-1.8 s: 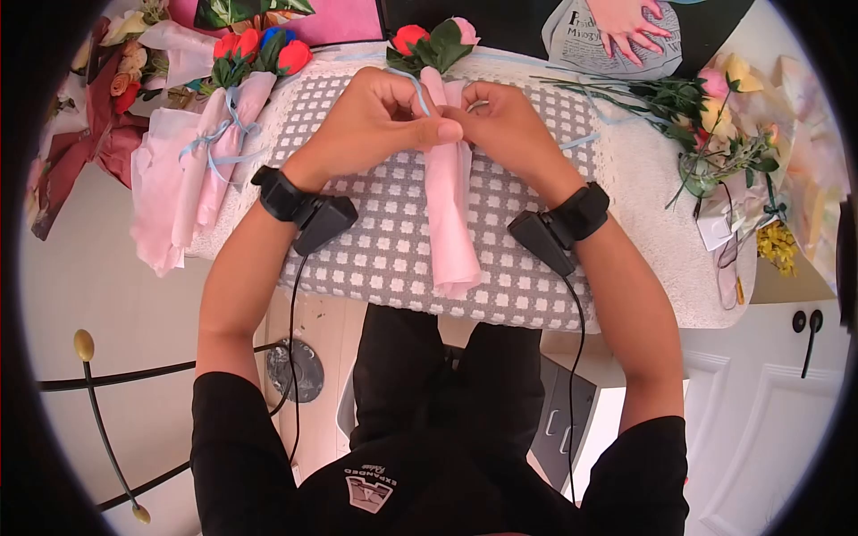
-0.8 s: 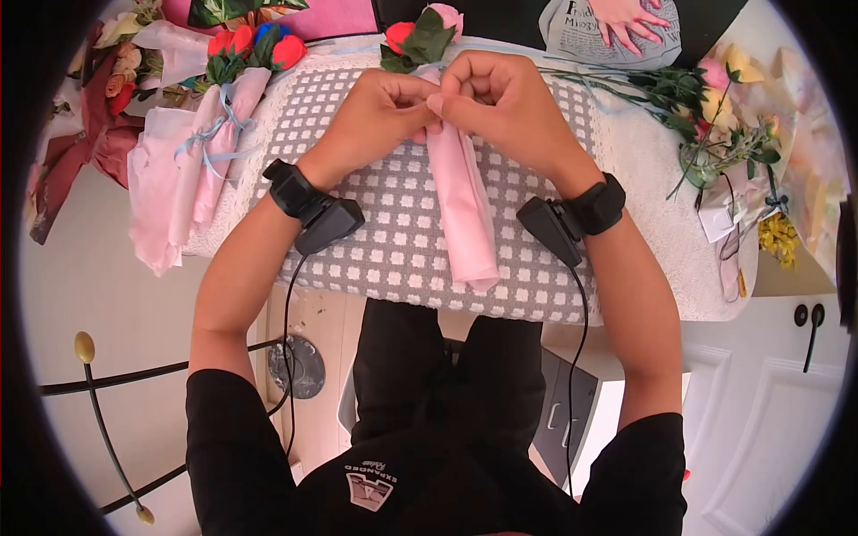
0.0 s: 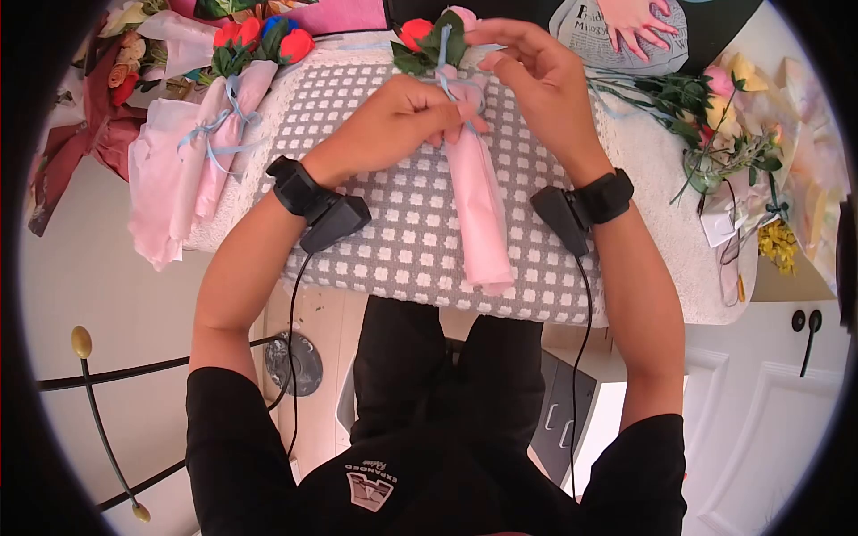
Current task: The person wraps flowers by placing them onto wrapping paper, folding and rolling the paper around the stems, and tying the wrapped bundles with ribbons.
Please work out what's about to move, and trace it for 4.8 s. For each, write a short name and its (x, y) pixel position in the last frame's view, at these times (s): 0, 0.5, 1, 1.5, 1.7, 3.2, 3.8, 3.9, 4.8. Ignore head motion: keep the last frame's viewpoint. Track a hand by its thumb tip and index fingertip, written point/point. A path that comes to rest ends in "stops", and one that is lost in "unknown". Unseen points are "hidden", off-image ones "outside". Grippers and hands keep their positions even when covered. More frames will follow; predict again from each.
pink-wrapped bouquet of red and pink roses: (469, 161) (462, 154) (457, 154) (456, 148) (446, 144) (424, 136) (256, 128) (242, 131) (297, 140)
light blue ribbon: (450, 83) (450, 92) (437, 76) (441, 70) (436, 73) (435, 110) (267, 102) (243, 109) (306, 112)
left hand: (464, 112)/(449, 142) (452, 76)/(450, 102) (455, 86)/(454, 92) (420, 52)/(425, 69) (399, 38)/(402, 61) (438, 92)/(412, 106) (265, 108)/(252, 113) (228, 118)/(214, 115) (149, 236)/(152, 251)
right hand: (498, 49)/(485, 33) (470, 110)/(470, 108) (459, 100)/(459, 93) (463, 80)/(467, 84) (462, 82)/(466, 89) (466, 77)/(455, 84) (479, 62)/(465, 73) (478, 64)/(465, 74) (469, 75)/(461, 86)

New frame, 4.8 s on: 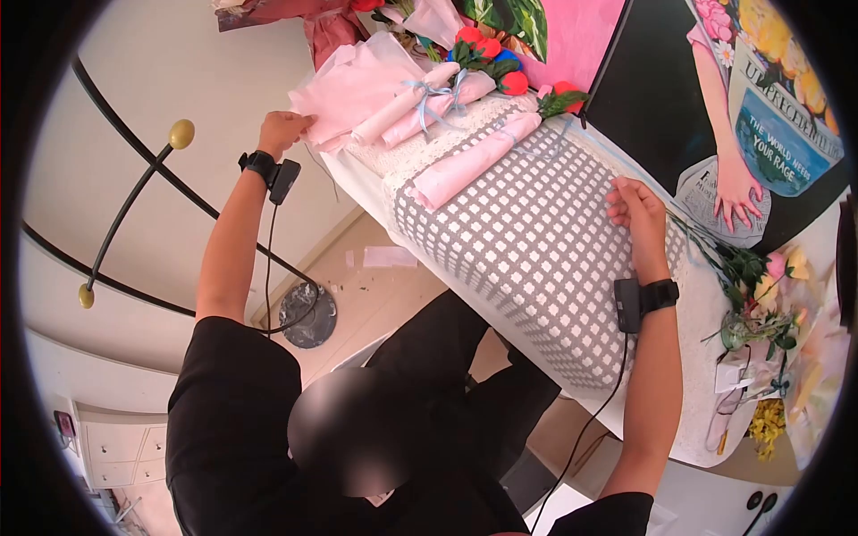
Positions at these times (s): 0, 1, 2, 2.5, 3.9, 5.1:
pink-wrapped bouquet of red and pink roses: (496, 147) hidden (473, 91) (454, 98) stops
light blue ribbon: (513, 135) hidden (480, 84) (463, 80) stops
pink wrapping paper sheet: (349, 91) (530, 132) (635, 177) (616, 172) (602, 220) (589, 229)
left hand: (317, 119)/(306, 131) (511, 68)/(522, 67) (462, 113)/(463, 85) (459, 121)/(455, 77) (582, 158)/(588, 150) (578, 158)/(577, 157)
right hand: (623, 181)/(613, 185) (653, 171)/(610, 162) (676, 193)/(663, 180) (670, 193)/(657, 185) (720, 209)/(709, 205) (741, 300)/(746, 296)

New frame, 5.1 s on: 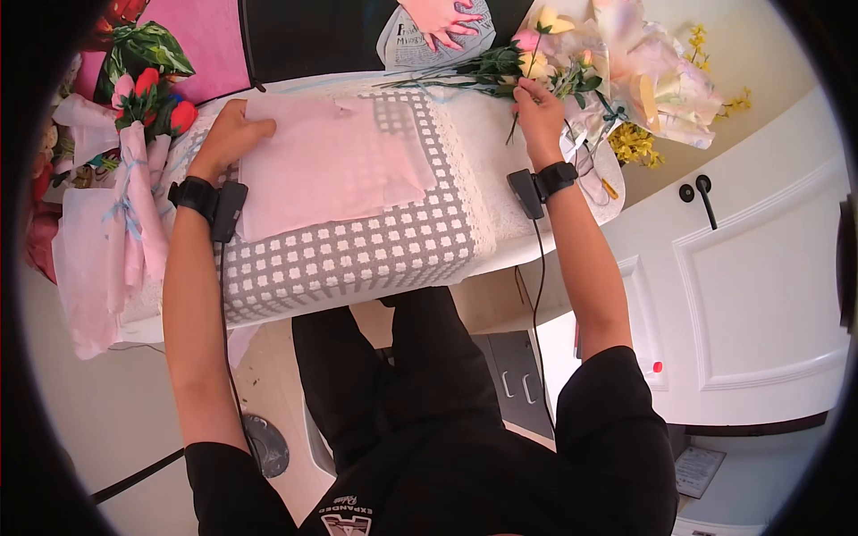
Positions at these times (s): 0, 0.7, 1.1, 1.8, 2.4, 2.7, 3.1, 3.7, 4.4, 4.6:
pink wrapping paper sheet: (332, 163) (333, 163) (334, 164) (334, 164) (336, 165) (334, 163) (356, 192) (347, 204) (341, 201) (341, 198)
pair of yellow roses: (523, 62) (500, 54) (504, 56) (501, 57) (505, 50) (489, 25) (394, 72) (317, 112) (308, 116) (312, 107)
left hand: (270, 124)/(270, 123) (279, 118)/(275, 119) (278, 119)/(273, 121) (276, 119)/(273, 120) (278, 122)/(275, 121) (277, 114)/(278, 116) (291, 128)/(301, 127) (304, 137)/(305, 141) stops
right hand: (515, 90)/(518, 84) (480, 67)/(470, 68) (477, 59)/(469, 63) (478, 55)/(472, 67) (487, 45)/(478, 40) (480, 22)/(463, 18) (402, 56)/(382, 65) (320, 113)/(311, 125) (318, 116)/(298, 124) (340, 97)/(320, 104)

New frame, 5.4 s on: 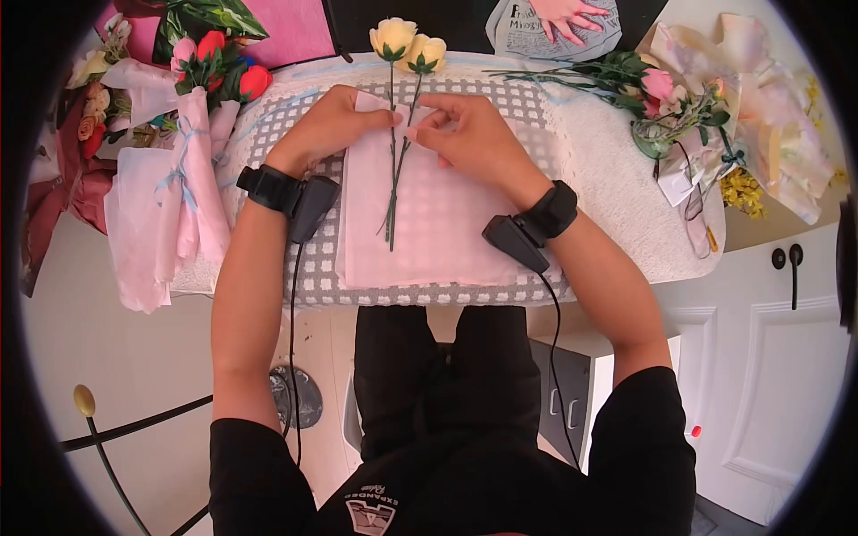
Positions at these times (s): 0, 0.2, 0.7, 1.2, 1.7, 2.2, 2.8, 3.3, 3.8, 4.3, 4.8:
pink wrapping paper sheet: (432, 201) (434, 203) (432, 202) (435, 203) (435, 204) (435, 204) (435, 208) (441, 205) (436, 192) (440, 186) (443, 185)
pair of yellow roses: (402, 110) (405, 109) (407, 110) (402, 115) (405, 113) (407, 81) (408, 81) (407, 78) (413, 66) (408, 55) (411, 42)
left hand: (396, 120)/(392, 127) (401, 117)/(394, 118) (402, 100)/(391, 110) (397, 99)/(385, 112) (403, 89)/(397, 104) (408, 113)/(414, 119) (408, 135)/(425, 116) (412, 132)/(384, 131) (418, 111)/(397, 114) (415, 119)/(386, 131) (418, 117)/(406, 122)
right hand: (416, 132)/(421, 111) (414, 138)/(414, 118) (418, 135)/(417, 132) (410, 158)/(404, 146) (411, 159)/(401, 146) (413, 136)/(420, 154) (408, 139)/(428, 161) (412, 154)/(429, 159) (421, 133)/(411, 123) (421, 135)/(410, 125) (422, 126)/(414, 118)

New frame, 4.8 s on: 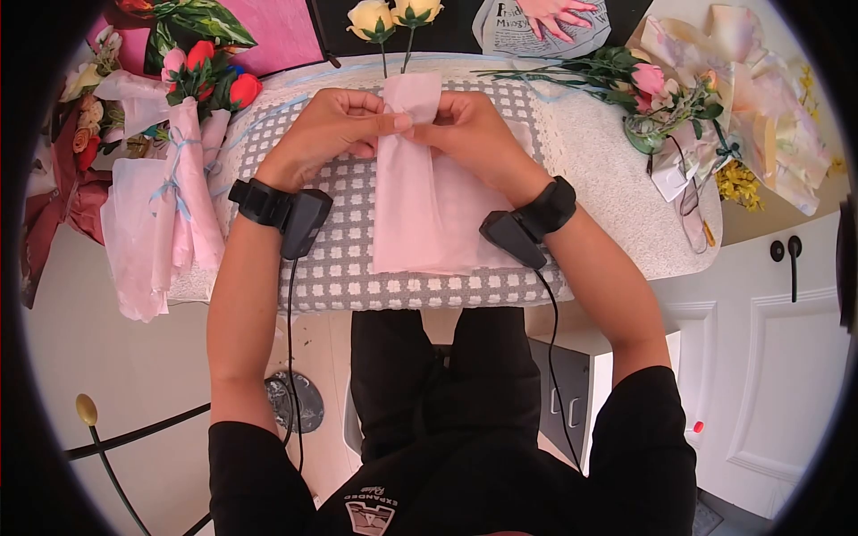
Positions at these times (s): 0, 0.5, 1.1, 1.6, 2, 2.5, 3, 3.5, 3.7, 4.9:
pink wrapping paper sheet: (432, 188) (430, 192) (434, 203) (435, 215) (429, 210) (430, 208) (438, 163) (442, 158) (444, 162) (459, 180)
pair of yellow roses: (395, 46) (427, 41) (438, 47) (445, 53) (437, 50) (451, 58) (517, 39) (531, 38) (539, 41) (549, 50)
left hand: (404, 121)/(393, 125) (405, 135)/(410, 127) (416, 149)/(426, 146) (412, 153)/(429, 150) (414, 135)/(427, 138) (419, 145)/(427, 139) (407, 111)/(411, 109) (397, 118)/(402, 112) (393, 116)/(405, 113) (394, 121)/(405, 123)
right hand: (409, 129)/(401, 122) (442, 70)/(431, 65) (444, 70)/(421, 69) (444, 74)/(414, 82) (431, 80)/(408, 76) (437, 108)/(414, 82) (479, 57)/(469, 43) (488, 51)/(484, 43) (494, 54)/(484, 42) (503, 62)/(490, 48)

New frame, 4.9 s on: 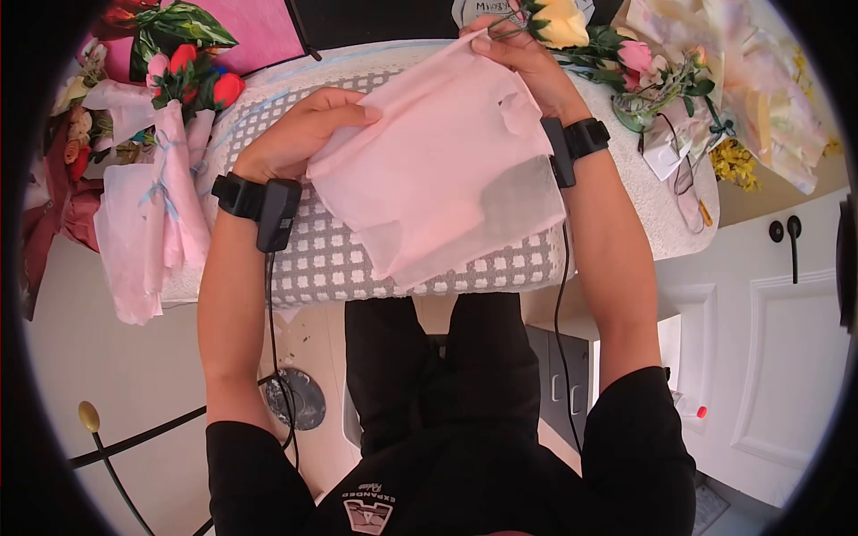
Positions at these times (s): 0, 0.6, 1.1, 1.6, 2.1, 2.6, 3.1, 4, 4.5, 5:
pink wrapping paper sheet: (440, 163) (437, 122) (443, 119) (401, 50) (414, 23) (405, 23) (405, 21) (386, 24) (403, 27) (409, 30)
pair of yellow roses: (526, 27) hidden hidden (528, 15) (554, 31) (546, 30) (545, 28) (532, 46) (542, 37) (556, 37)
left hand: (370, 108)/(384, 110) (368, 81)/(381, 95) (369, 90)/(391, 90) (365, 88)/(391, 91) (366, 64)/(378, 71) (350, 56)/(362, 71) (348, 57)/(354, 72) (348, 55)/(343, 59) (341, 53)/(341, 52) (376, 79)/(372, 47)
right hand: (479, 42)/(465, 29) (474, 42)/(456, 48) (488, 24)/(467, 22) (448, 35)/(454, 61) (479, 20)/(480, 43) (473, 22)/(468, 45) (471, 21)/(462, 42) (459, 30)/(446, 46) (467, 27)/(462, 37) (453, 29)/(455, 42)

